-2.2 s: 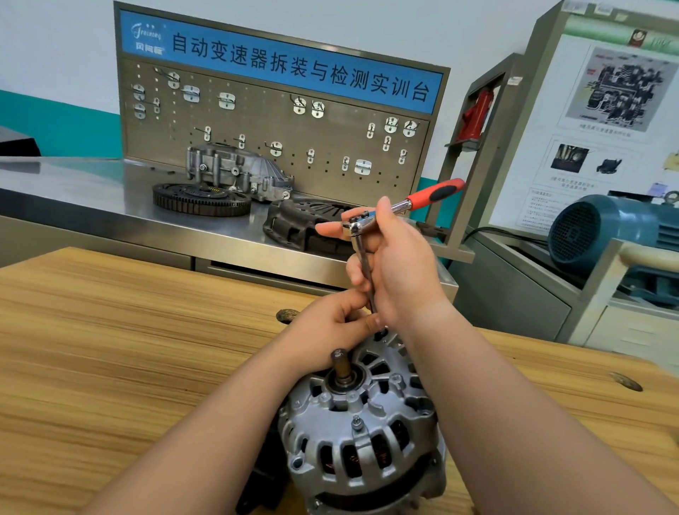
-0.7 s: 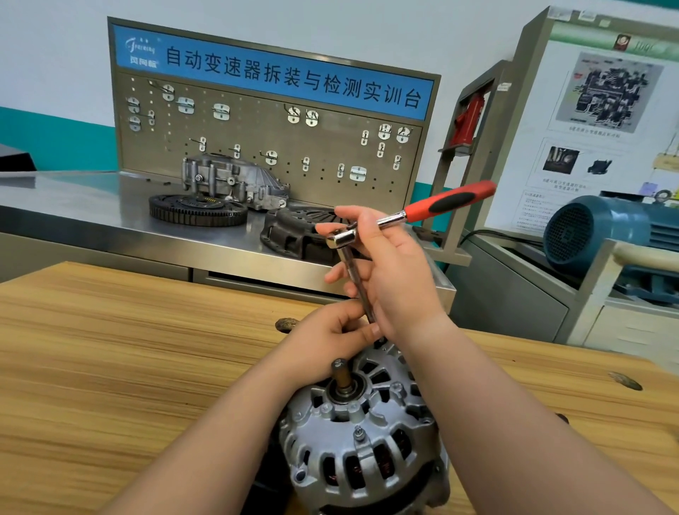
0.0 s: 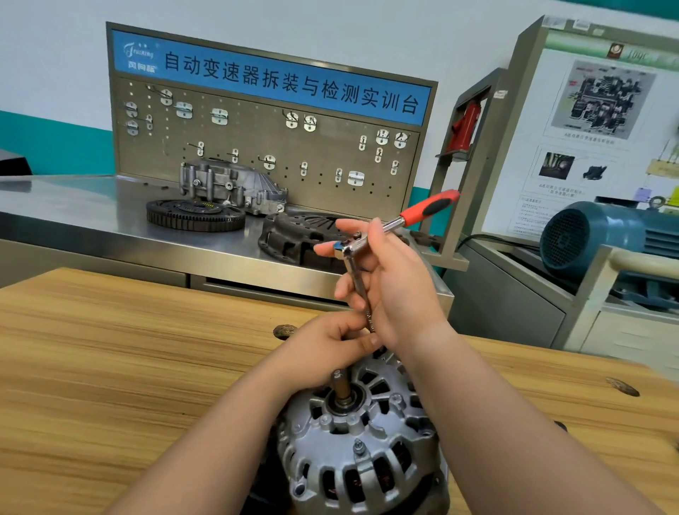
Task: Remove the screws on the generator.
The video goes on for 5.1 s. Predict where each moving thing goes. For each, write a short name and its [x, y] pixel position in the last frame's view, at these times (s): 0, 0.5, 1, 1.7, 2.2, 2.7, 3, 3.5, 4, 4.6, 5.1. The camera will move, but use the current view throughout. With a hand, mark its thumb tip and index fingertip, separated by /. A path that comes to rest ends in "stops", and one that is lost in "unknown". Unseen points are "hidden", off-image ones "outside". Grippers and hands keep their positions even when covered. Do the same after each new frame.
red-handled ratchet wrench with socket extension: [390, 226] [396, 231] [373, 249] [392, 228] [396, 228] [390, 226] [368, 248] [393, 234] [386, 237] [392, 227] [394, 228]
left hand: [377, 338]/[366, 350] [379, 338]/[379, 346] [385, 337]/[388, 348] [386, 334]/[379, 348] [384, 333]/[378, 346] [383, 334]/[380, 346] [382, 333]/[381, 347] [382, 331]/[378, 340] stops
right hand: [362, 223]/[334, 221] [360, 225]/[334, 227] [344, 235]/[324, 228] [367, 225]/[342, 225] [360, 228]/[339, 221] [357, 225]/[331, 226] [342, 232]/[325, 225] [353, 228]/[332, 225] [353, 226]/[331, 223] [354, 224]/[332, 218] [361, 220]/[338, 210]

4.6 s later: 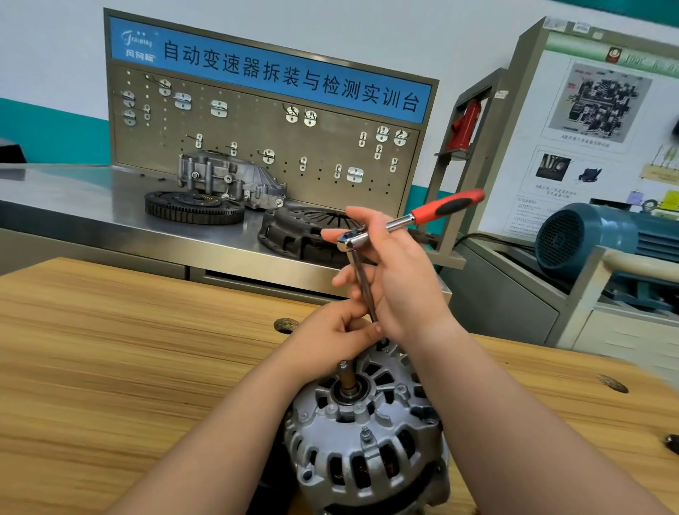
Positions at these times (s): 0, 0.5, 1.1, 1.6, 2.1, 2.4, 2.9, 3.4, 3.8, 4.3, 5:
red-handled ratchet wrench with socket extension: [399, 222] [400, 222] [386, 235] [392, 234] [374, 240] [393, 221] [396, 224] [391, 228] [393, 218] [382, 238] [399, 225]
right hand: [362, 218]/[341, 211] [369, 214]/[347, 203] [343, 226]/[331, 210] [348, 224]/[334, 209] [340, 232]/[329, 211] [361, 218]/[340, 212] [360, 221]/[343, 214] [350, 227]/[340, 207] [357, 222]/[348, 198] [343, 232]/[331, 215] [360, 217]/[340, 209]

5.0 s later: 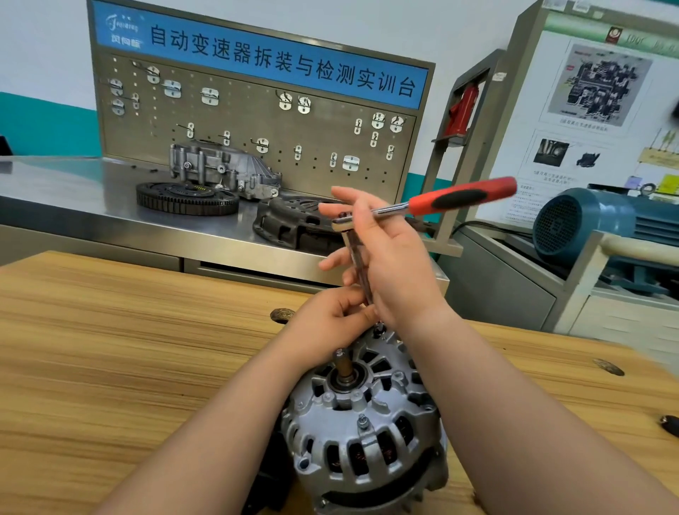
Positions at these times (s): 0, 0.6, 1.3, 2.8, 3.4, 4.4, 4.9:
red-handled ratchet wrench with socket extension: [395, 209] [380, 202] [398, 208] [373, 222] [396, 204] [363, 228] [395, 204]
right hand: [354, 201]/[333, 193] [348, 205]/[328, 200] [356, 201]/[334, 198] [338, 214]/[324, 202] [356, 201]/[336, 197] [343, 203]/[328, 184] [361, 197]/[335, 197]

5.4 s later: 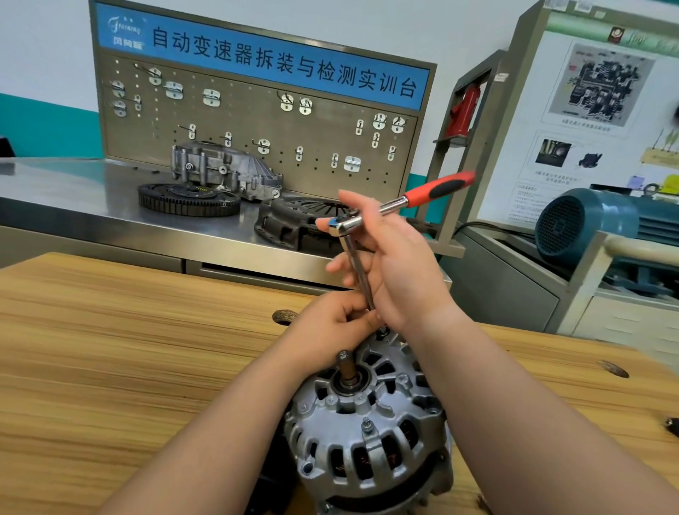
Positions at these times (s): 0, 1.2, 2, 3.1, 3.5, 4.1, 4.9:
red-handled ratchet wrench with socket extension: [393, 205] [391, 212] [391, 208] [381, 217] [388, 209] [357, 229] [386, 202]
right hand: [352, 207]/[333, 193] [343, 208]/[330, 190] [357, 201]/[334, 199] [341, 212]/[327, 203] [346, 205]/[332, 197] [331, 218]/[321, 208] [348, 198]/[324, 209]

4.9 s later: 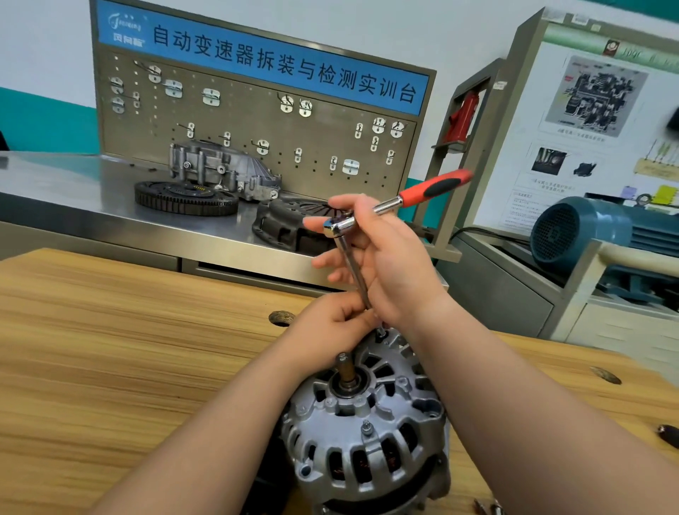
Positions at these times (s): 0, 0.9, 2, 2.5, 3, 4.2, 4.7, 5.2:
red-handled ratchet wrench with socket extension: [387, 205] [392, 206] [362, 230] [375, 220] [398, 204] [405, 205] [389, 203] [376, 219]
right hand: [350, 201]/[326, 210] [346, 208]/[331, 217] [334, 217]/[320, 220] [348, 206]/[329, 209] [361, 195]/[339, 187] [366, 191]/[343, 183] [347, 201]/[326, 200] [334, 213]/[323, 196]

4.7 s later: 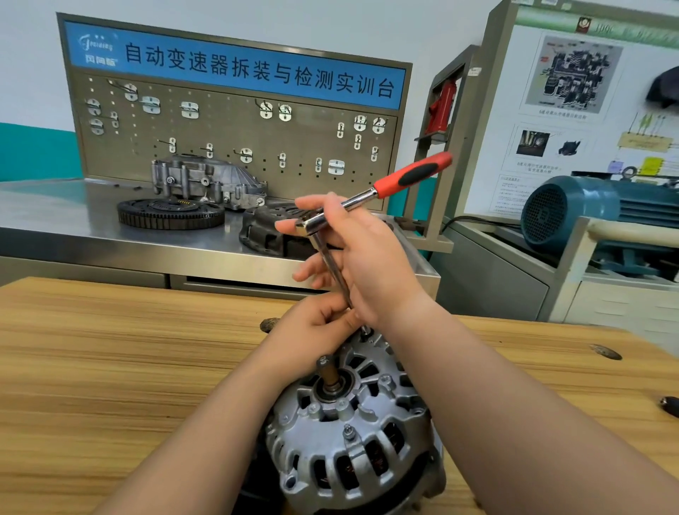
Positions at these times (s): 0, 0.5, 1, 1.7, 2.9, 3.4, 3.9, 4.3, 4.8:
red-handled ratchet wrench with socket extension: [360, 198] [347, 215] [319, 236] [345, 219] [350, 213] [324, 231] [368, 198] [374, 198] [354, 216]
left hand: [373, 306]/[370, 321] [366, 311]/[374, 326] [364, 311]/[367, 333] [362, 310]/[368, 332] [370, 308]/[376, 328] [367, 311]/[367, 330] [373, 309]/[369, 326] [367, 309]/[364, 330] [365, 310]/[357, 326]
right hand: [315, 199]/[292, 200] [301, 213]/[285, 197] [297, 211]/[281, 194] [302, 213]/[288, 206] [305, 211]/[289, 197] [303, 212]/[288, 201] [323, 203]/[304, 203] [326, 197]/[307, 195] [307, 222]/[291, 210]

